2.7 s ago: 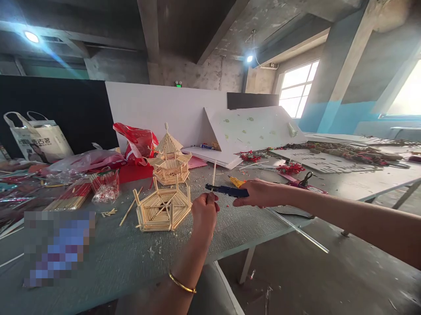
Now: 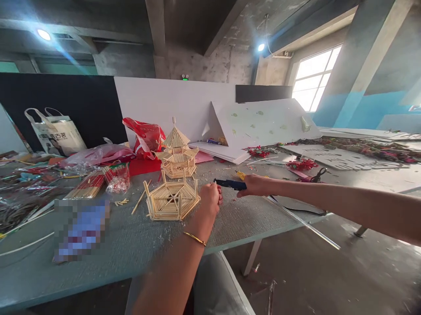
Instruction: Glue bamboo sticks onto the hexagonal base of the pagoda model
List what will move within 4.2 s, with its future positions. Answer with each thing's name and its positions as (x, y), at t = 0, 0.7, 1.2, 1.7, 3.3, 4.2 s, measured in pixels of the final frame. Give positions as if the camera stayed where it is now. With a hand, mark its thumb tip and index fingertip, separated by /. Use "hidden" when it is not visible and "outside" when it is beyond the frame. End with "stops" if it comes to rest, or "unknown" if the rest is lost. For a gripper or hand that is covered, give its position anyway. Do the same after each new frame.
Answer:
blue-handled cutting pliers: (237, 186) (208, 175) (212, 177) stops
yellow hot glue gun: (245, 177) (245, 177) (245, 177) (245, 177) (245, 177) (248, 156)
bamboo stick: (197, 195) (158, 232) (154, 219) (147, 214) (119, 218) (167, 230)
left hand: (219, 181)/(223, 187) (169, 242)/(171, 243) (150, 221)/(151, 222) (145, 220)/(144, 223) (125, 208)/(123, 207) (170, 223)/(172, 221)
right hand: (237, 198)/(248, 193) (203, 179)/(214, 176) (201, 175)/(202, 178) (190, 221)/(189, 220) (258, 163)/(258, 168) (247, 162)/(252, 167)

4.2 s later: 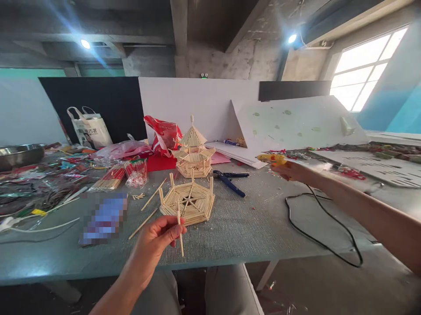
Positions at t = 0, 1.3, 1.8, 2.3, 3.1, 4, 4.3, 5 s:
yellow hot glue gun: (275, 160) (260, 205) (250, 218) (209, 227) (225, 228) (222, 227) (221, 227) (226, 225)
bamboo stick: (180, 233) (188, 203) (168, 210) (159, 212) (181, 238) (187, 244) stops
left hand: (184, 226)/(186, 223) (188, 200)/(188, 198) (171, 206)/(172, 200) (158, 206)/(161, 202) (183, 225)/(186, 222) (190, 230)/(193, 225) (191, 230)/(193, 226) (185, 227)/(188, 223)
right hand: (271, 167)/(277, 173) (276, 230)/(247, 215) (255, 243)/(250, 229) (213, 250)/(217, 238) (232, 258)/(222, 234) (227, 254)/(229, 233) (227, 254)/(231, 233) (232, 245)/(238, 232)

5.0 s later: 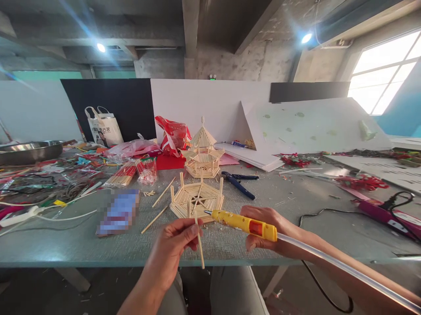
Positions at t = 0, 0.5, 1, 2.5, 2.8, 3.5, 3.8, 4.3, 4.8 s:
yellow hot glue gun: (245, 225) (249, 244) (248, 242) (269, 192) stops
bamboo stick: (199, 242) (188, 218) (189, 216) hidden hidden hidden hidden hidden hidden
left hand: (199, 225)/(201, 221) (183, 210)/(182, 207) (184, 208)/(183, 205) (210, 213)/(216, 219) (209, 212)/(214, 220) (209, 215)/(211, 225) (208, 215)/(208, 221) (209, 215)/(209, 221) (212, 209)/(211, 216)
right hand: (247, 245)/(251, 233) (257, 283)/(251, 252) (250, 274)/(253, 250) (277, 197)/(268, 189) (265, 192)/(256, 186) (240, 221)/(233, 223) (236, 225)/(235, 229) (234, 224)/(232, 229) (232, 224)/(225, 224)

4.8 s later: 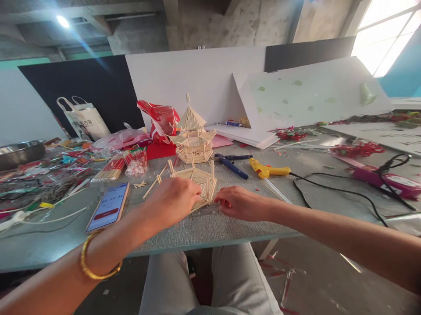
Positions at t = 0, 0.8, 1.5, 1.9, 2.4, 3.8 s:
bamboo stick: hidden (181, 211) (182, 210) (182, 210) (182, 209) (194, 206)
left hand: (198, 196)/(199, 202) (169, 215)/(173, 213) (174, 213)/(177, 210) (174, 212)/(178, 209) (174, 213)/(177, 211) (176, 214)/(178, 205)
right hand: (223, 207)/(217, 207) (192, 209)/(198, 211) (193, 206)/(199, 210) (193, 206)/(197, 210) (194, 208)/(195, 209) (217, 205)/(218, 209)

